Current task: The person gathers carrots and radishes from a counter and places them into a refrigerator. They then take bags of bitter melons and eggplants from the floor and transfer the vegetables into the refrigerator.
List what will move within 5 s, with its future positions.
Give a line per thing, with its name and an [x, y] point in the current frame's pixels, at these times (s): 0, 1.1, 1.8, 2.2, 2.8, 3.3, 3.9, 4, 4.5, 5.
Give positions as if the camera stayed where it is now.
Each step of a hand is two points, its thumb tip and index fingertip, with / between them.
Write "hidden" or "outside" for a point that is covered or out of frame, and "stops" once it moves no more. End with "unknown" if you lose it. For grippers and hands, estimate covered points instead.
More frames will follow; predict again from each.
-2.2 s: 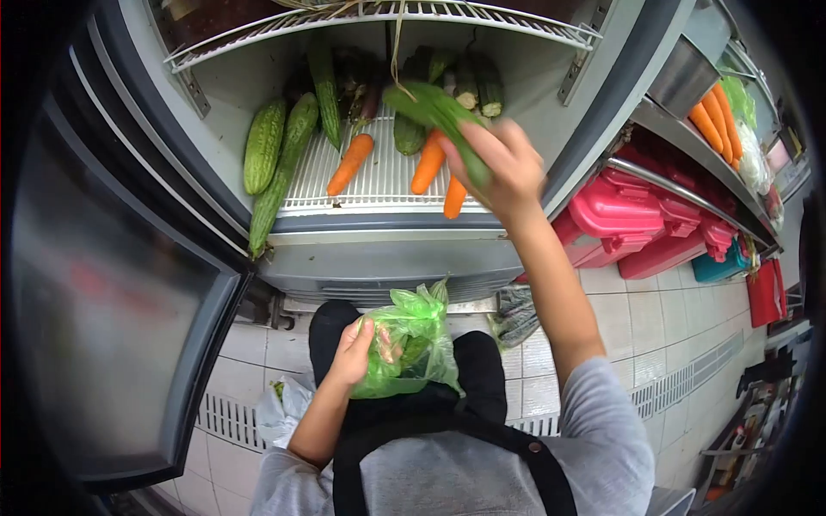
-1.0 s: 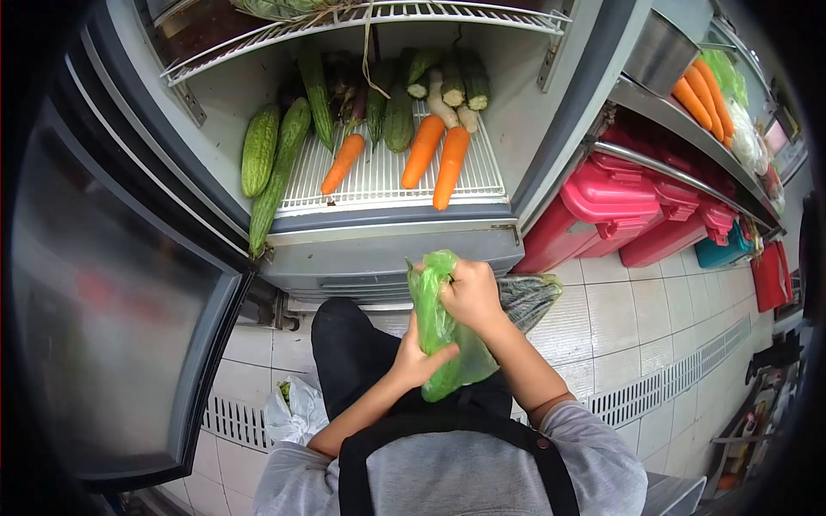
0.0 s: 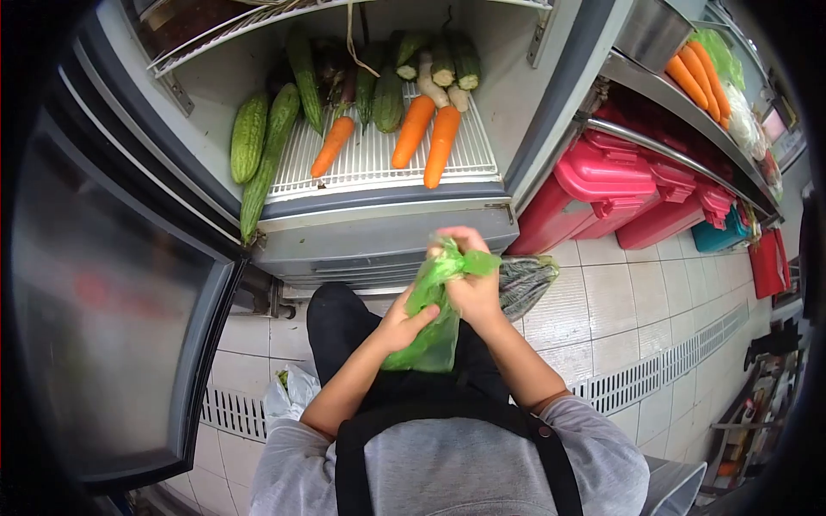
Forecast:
green plastic bag: [431, 316] [439, 330] [361, 301] [335, 210] [366, 164] [364, 167] [259, 240] [262, 243] [303, 203] [388, 130]
green bitter melon: [419, 320] [436, 335] [538, 281] [447, 119] [380, 47] [390, 58] hidden hidden hidden hidden
short pale bitter melon: [248, 138] [248, 138] [248, 138] [248, 138] [248, 138] [248, 138] [246, 121] [250, 119] [249, 108] [346, 48]
long bitter melon: [268, 161] [268, 161] [268, 161] [268, 161] [268, 161] [268, 161] [279, 120] [280, 122] [317, 75] [395, 51]
left hand: [438, 310]/[438, 277] [430, 263]/[440, 248] [257, 259]/[264, 243] [356, 83]/[343, 72] [368, 68]/[360, 57] [369, 75]/[378, 49] [257, 150]/[225, 152] [260, 143]/[228, 151] [259, 129]/[259, 133] [370, 53]/[333, 47]
right hand: [437, 251]/[437, 244] [422, 281]/[430, 243] [581, 258]/[605, 235] [436, 178]/[461, 205] [381, 68]/[371, 65] [409, 62]/[422, 54] [255, 141]/[253, 163] [261, 131]/[253, 151] [299, 96]/[332, 75] [380, 43]/[406, 27]

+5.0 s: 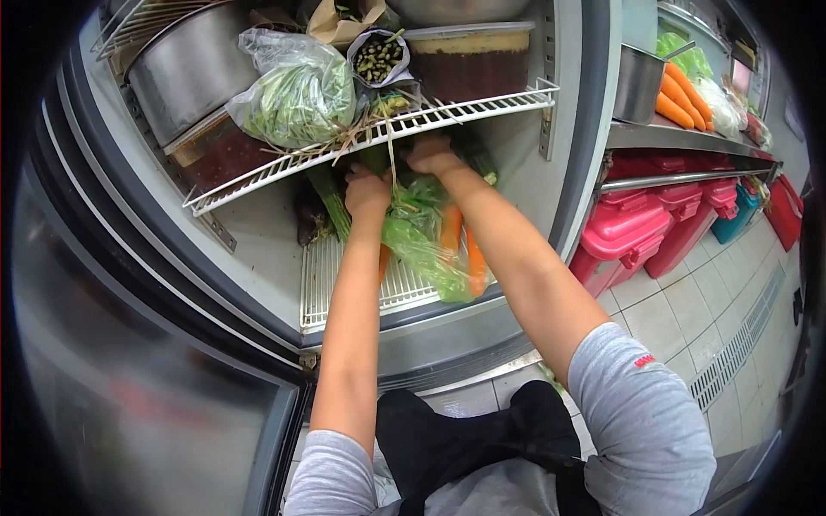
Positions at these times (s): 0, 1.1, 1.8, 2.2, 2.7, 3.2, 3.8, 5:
green plastic bag: [423, 243] [409, 223] [413, 302] [414, 297] [495, 294] [461, 343] [486, 444] [547, 415]
thick carrot: hidden [722, 98] [686, 81] [694, 88] [695, 161] [705, 277] [629, 339] [475, 151]
carrot: hidden [693, 101] [693, 101] [683, 94] [597, 257] [424, 401] stops
left hand: [391, 169]/[354, 167] [395, 167]/[370, 160] [360, 277]/[353, 276] [348, 279]/[346, 288] [472, 266]/[463, 258] [425, 369]/[426, 373] [449, 452]/[440, 447] [441, 458]/[426, 432]
right hand: [396, 156]/[414, 134] [655, 166]/[672, 155] [688, 120]/[677, 90] [689, 105]/[704, 100] [675, 141]/[688, 155] [693, 263]/[696, 261] [594, 346]/[609, 310] [550, 396]/[545, 392]

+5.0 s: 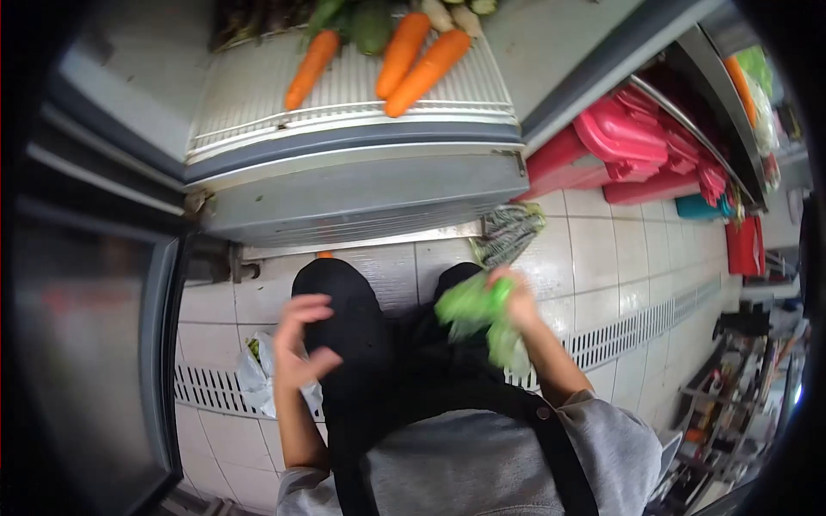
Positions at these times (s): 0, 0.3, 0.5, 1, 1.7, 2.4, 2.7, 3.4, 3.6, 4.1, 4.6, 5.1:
green plastic bag: [480, 313] [752, 215] hidden hidden hidden hidden hidden hidden hidden hidden hidden hidden
carrot: [324, 255] [324, 255] [324, 255] [324, 255] [321, 294] outside outside outside outside outside hidden hidden
large carrot: [738, 74] [738, 74] [738, 74] [738, 74] [738, 74] [734, 61] [742, 66] [670, 224] [548, 183] [424, 286] [322, 250] outside
stubby carrot: [750, 75] [750, 75] [750, 75] [750, 75] [750, 75] [744, 62] [741, 57] [581, 168] [464, 186] [425, 279] [401, 332] [401, 332]
long carrot: [750, 95] [750, 95] [750, 95] [750, 95] [750, 95] [750, 95] [750, 95] [750, 95] [750, 95] [750, 95] [734, 70] [759, 102]
left hand: [344, 355]/[328, 314] [315, 290]/[308, 282] [327, 290]/[323, 284] [309, 295]/[305, 293] [316, 282]/[322, 293] outside outside [657, 318]/[680, 159] [607, 253]/[583, 132] [445, 333]/[475, 290] [362, 297]/[372, 230] outside
right hand: [487, 290]/[482, 283] [771, 272]/[778, 239] unknown

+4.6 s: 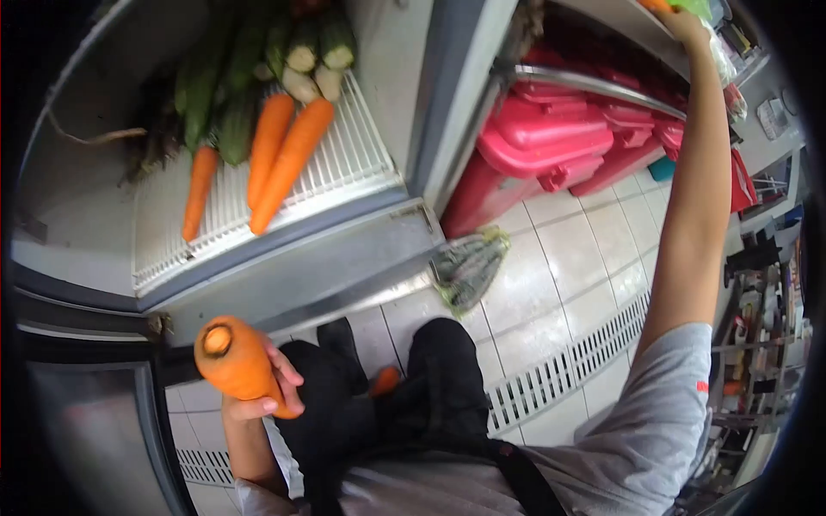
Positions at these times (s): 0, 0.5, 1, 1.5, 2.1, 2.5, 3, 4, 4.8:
large carrot: [243, 365] [269, 4] hidden hidden hidden hidden hidden [283, 20] [283, 20]
stubby carrot: [385, 381] [385, 381] [385, 381] [385, 381] [385, 381] [385, 381] [385, 381] hidden [242, 428]
long carrot: [658, 5] [697, 28] [608, 249] [411, 339] [340, 266] [374, 226] [380, 202] [366, 227] hidden
left hand: [270, 409]/[266, 348] outside [408, 332]/[411, 317] [245, 344]/[252, 351] [209, 490]/[214, 486] [268, 455]/[267, 453] [386, 436]/[374, 420] [377, 404]/[374, 389] [241, 441]/[217, 410]
right hand: [654, 19]/[670, 14] [703, 40]/[709, 64] [621, 275]/[604, 255] [422, 364]/[421, 347] [356, 293]/[350, 261] [361, 278]/[360, 236] [370, 257]/[366, 222] [354, 277]/[353, 235] outside

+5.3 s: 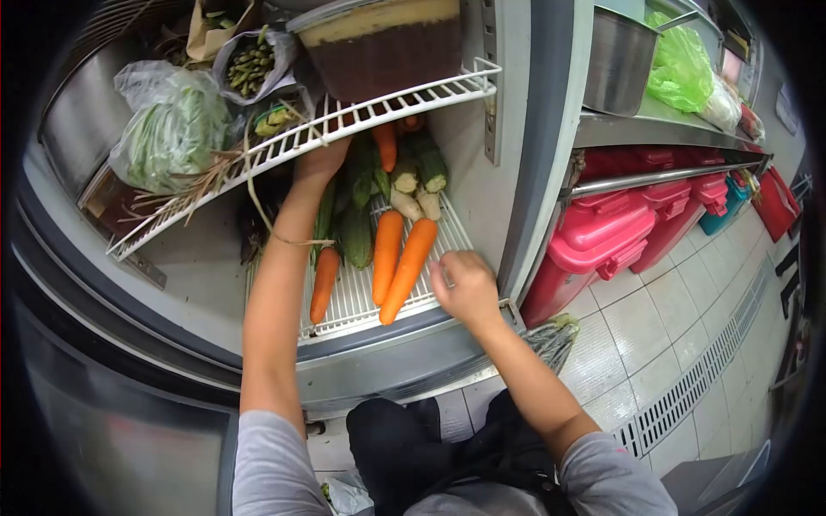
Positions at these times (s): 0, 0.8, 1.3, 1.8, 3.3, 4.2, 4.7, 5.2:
pair of carrots: [399, 263] [401, 244] [405, 235] [444, 257] hidden [388, 134] stops
left hand: [351, 126]/[341, 112] [317, 301]/[297, 303] [354, 116]/[341, 108] [303, 195]/[295, 187] [316, 203]/[305, 194] [297, 205]/[282, 196] [343, 256]/[333, 237] [251, 269]/[237, 253]
right hand: [439, 262]/[449, 266] [365, 304]/[378, 262] [389, 287]/[410, 257] [440, 263]/[454, 242] [346, 124]/[349, 109] [446, 274]/[453, 275] [549, 366]/[554, 363] [528, 376]/[554, 342]

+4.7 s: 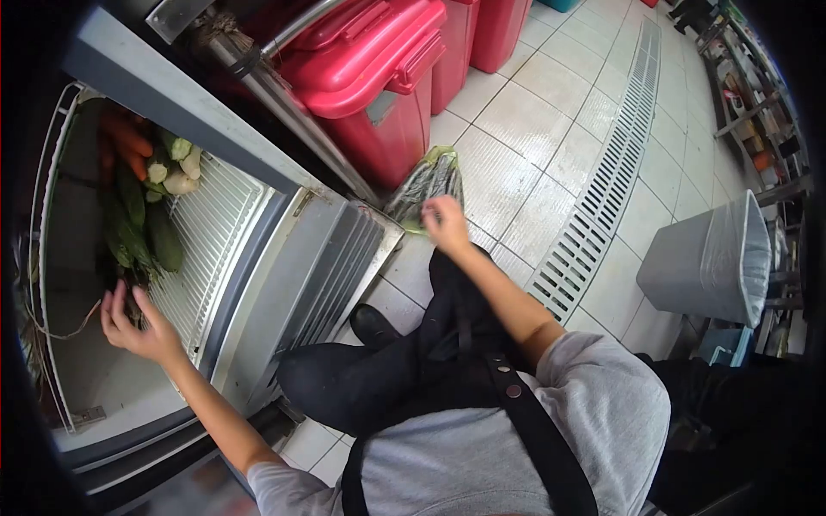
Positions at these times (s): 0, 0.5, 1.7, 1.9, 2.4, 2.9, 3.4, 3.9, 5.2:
bunch of purple eggplants: hidden hidden hidden hidden [105, 299] [94, 310] [179, 257] [180, 233] [177, 238]
left hand: [135, 288]/[118, 283] [112, 353]/[98, 352] [109, 274]/[92, 270] [118, 283]/[94, 275] [124, 288]/[94, 287] [108, 300]/[93, 318] [185, 295]/[154, 280] [204, 271]/[155, 232] [117, 268]/[112, 272]
right hand: [426, 213]/[428, 206] [430, 229]/[434, 182] [202, 243]/[213, 234] [203, 244]/[214, 235] [204, 236]/[215, 231] [207, 238]/[217, 234] [199, 307]/[162, 251] [193, 269]/[158, 233] [191, 262]/[162, 226]

